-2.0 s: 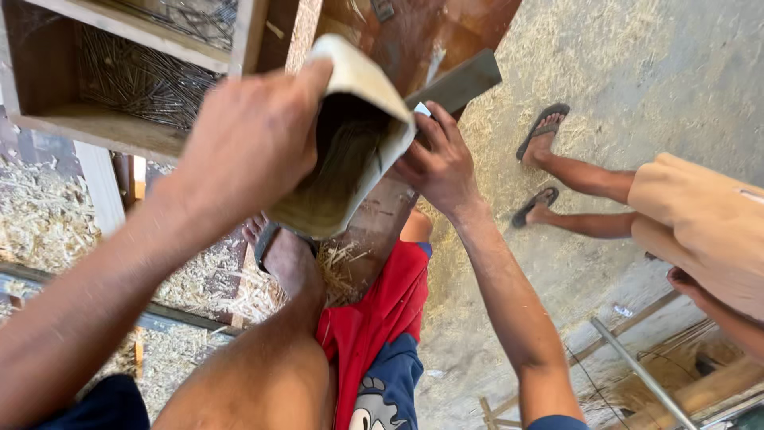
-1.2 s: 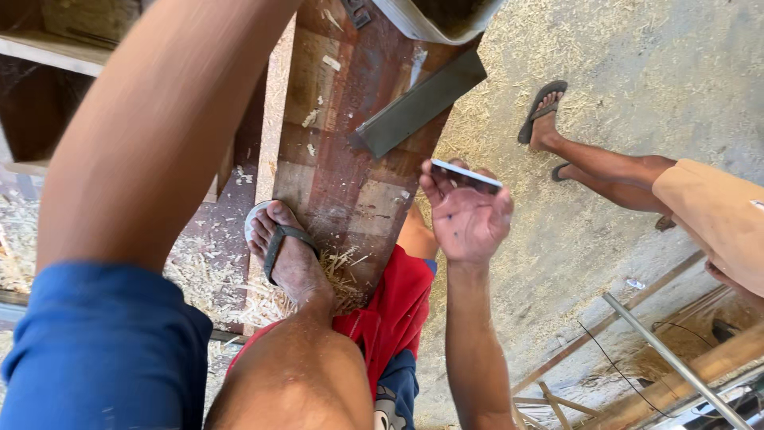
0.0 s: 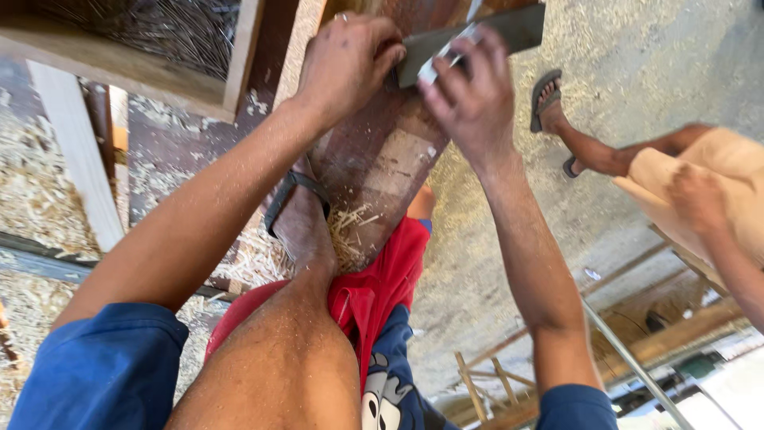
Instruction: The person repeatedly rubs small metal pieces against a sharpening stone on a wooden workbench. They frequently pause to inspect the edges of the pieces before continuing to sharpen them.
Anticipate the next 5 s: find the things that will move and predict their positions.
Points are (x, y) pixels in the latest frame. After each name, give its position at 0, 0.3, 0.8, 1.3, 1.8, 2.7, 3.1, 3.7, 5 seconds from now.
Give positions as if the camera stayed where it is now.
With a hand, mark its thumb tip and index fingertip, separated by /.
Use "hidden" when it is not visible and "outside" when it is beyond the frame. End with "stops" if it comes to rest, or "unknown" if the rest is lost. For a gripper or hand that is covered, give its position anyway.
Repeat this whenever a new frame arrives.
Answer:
slotted metal planer blade: (446, 56) (446, 48) (396, 91) (411, 101) (425, 97) (456, 79) (445, 43) (465, 24) hidden
left hand: (398, 47)/(393, 42) (407, 41)/(398, 31) (400, 42)/(395, 39) (395, 54)/(390, 51) (395, 56)/(389, 53) (403, 59)/(398, 55) (401, 33)/(394, 34) outside (401, 29)/(394, 29)
right hand: (412, 95)/(425, 79) (420, 86)/(431, 66) (398, 111)/(405, 93) (410, 108)/(419, 90) (411, 109)/(420, 91) (471, 82)/(464, 80) (434, 61)/(456, 18) (461, 22)/outside (435, 31)/outside

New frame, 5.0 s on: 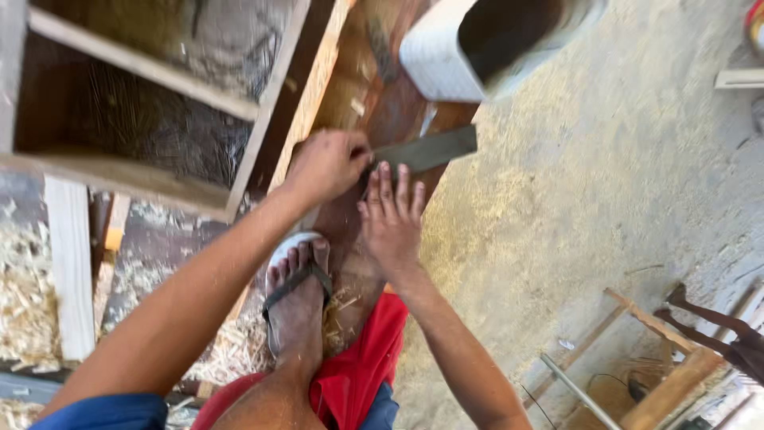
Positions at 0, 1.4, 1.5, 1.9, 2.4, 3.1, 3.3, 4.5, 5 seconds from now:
slotted metal planer blade: hidden hidden hidden hidden hidden (533, 340) (543, 363) (580, 402) (539, 325)
left hand: (372, 129)/(367, 128) (363, 209)/(379, 167) (359, 207)/(373, 164) (345, 185)/(365, 147) (354, 181)/(367, 147) (528, 365)/(514, 342) (539, 395)/(539, 369) outside/(599, 425) (495, 342)/(523, 309)
right hand: (398, 128)/(420, 93) (401, 213)/(406, 179) (414, 197)/(429, 168) (394, 195)/(410, 165) (361, 229)/(376, 197) (540, 336)/(539, 320) (558, 359)/(555, 334) (573, 390)/(585, 367) (530, 351)/(565, 335)

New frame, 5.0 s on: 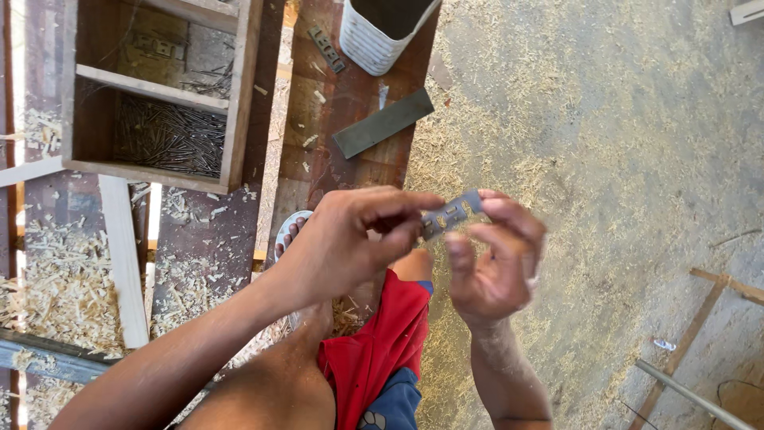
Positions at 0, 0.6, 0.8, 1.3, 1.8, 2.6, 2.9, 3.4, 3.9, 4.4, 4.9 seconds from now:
slotted metal planer blade: (451, 215) (375, 147) (376, 133) (365, 116) (360, 115) (340, 161) (353, 151) (351, 156) (351, 145) (357, 144) (360, 116)
left hand: (411, 234)/(436, 206) (363, 157)/(377, 141) (342, 140)/(350, 125) (338, 119)/(339, 117) (341, 111)/(341, 107) (329, 122)/(331, 117) (332, 119)/(333, 115) (335, 110)/(336, 107) (334, 116)/(334, 113) (339, 120)/(338, 116) (339, 115)/(335, 109)
right hand: (450, 241)/(478, 221) (367, 176)/(380, 150) (368, 158)/(376, 138) (361, 149)/(364, 129) (355, 150)/(356, 129) (352, 165)/(354, 150) (357, 158)/(354, 152) (353, 150)/(356, 131) (354, 139)/(360, 123) (357, 142)/(363, 126) (359, 130)/(369, 112)

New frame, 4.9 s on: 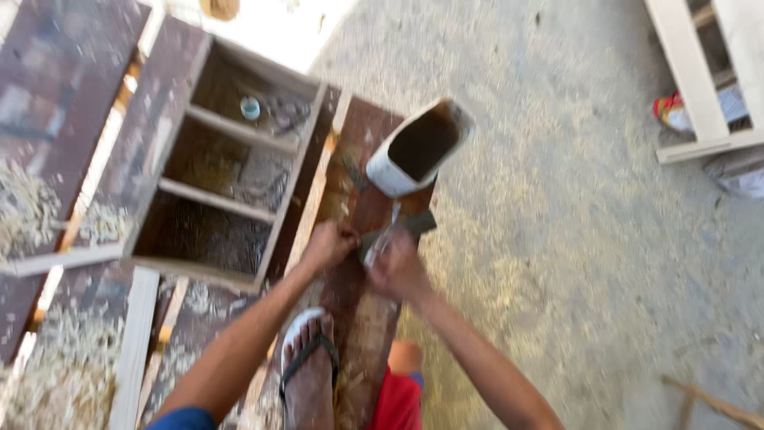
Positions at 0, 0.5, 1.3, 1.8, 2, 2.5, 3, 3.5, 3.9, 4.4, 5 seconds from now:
slotted metal planer blade: (376, 248) (381, 238) (375, 244) (385, 229) (383, 253) (356, 278) (381, 236) (381, 239) (381, 242) hidden hidden
left hand: (357, 246)/(354, 241) (353, 245)/(352, 241) (351, 242)/(350, 238) (350, 245)/(351, 242) (351, 243)/(351, 240) (348, 235)/(348, 233) (355, 243)/(354, 240) (354, 231)/(355, 228) (352, 246)/(353, 242) (346, 239)/(348, 236) (346, 241)/(345, 238)
right hand: (376, 259)/(384, 245) (371, 263)/(377, 250) (368, 273)/(373, 257) (372, 266)/(377, 253) (373, 261)/(381, 243) (359, 283)/(364, 268) (379, 245)/(389, 228) (370, 249)/(375, 225) (376, 256)/(383, 235) (359, 256)/(368, 233) (354, 260)/(363, 238)

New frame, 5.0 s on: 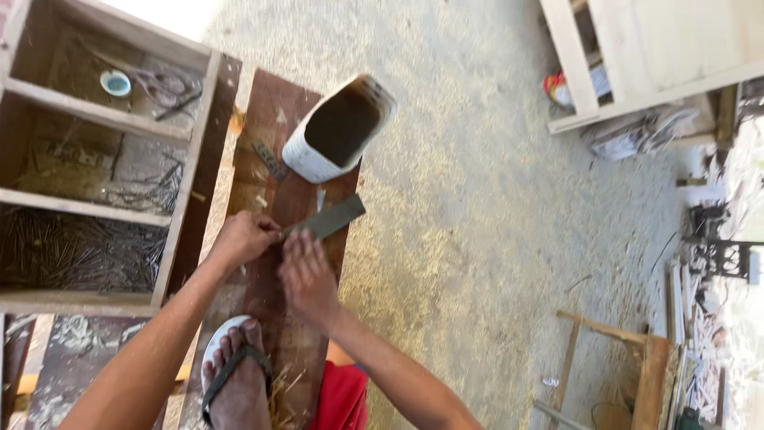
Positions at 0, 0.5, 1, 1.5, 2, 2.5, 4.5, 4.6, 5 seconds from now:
slotted metal planer blade: hidden hidden hidden (357, 290) (410, 343) (445, 356) (427, 333) (409, 335) (394, 310)
left hand: (277, 223)/(275, 219) (280, 227)/(278, 222) (275, 218)/(272, 211) (366, 295)/(354, 285) (418, 343)/(414, 338) (450, 364)/(448, 349) unknown
right hand: (291, 245)/(298, 219) (306, 228)/(316, 203) (280, 258)/(291, 223) (370, 280)/(363, 276) (428, 325)/(416, 317) (458, 352)/(448, 334) (427, 352)/(428, 326) (399, 365)/(413, 336) (394, 346)/(415, 311)

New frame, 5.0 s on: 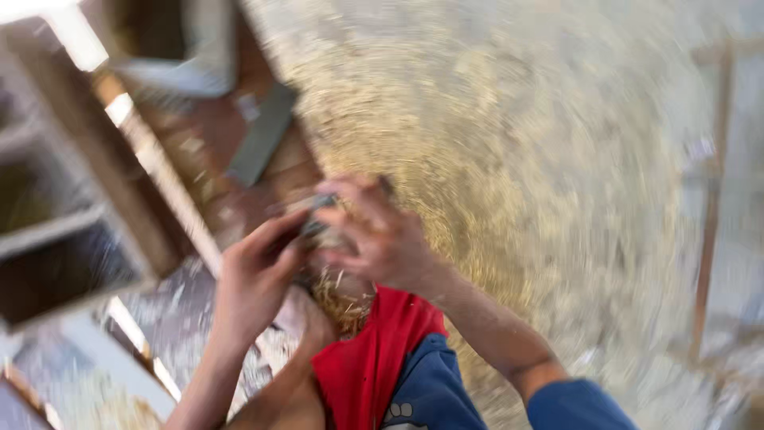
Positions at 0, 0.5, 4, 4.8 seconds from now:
slotted metal planer blade: (315, 215) (266, 164) (274, 140) (277, 152)
left hand: (300, 244)/(307, 215) (217, 184)/(216, 176) (250, 133)/(246, 128) (276, 152)/(274, 147)
right hand: (324, 252)/(328, 210) (274, 188)/(269, 167) (274, 105)/(275, 98) (282, 164)/(274, 148)

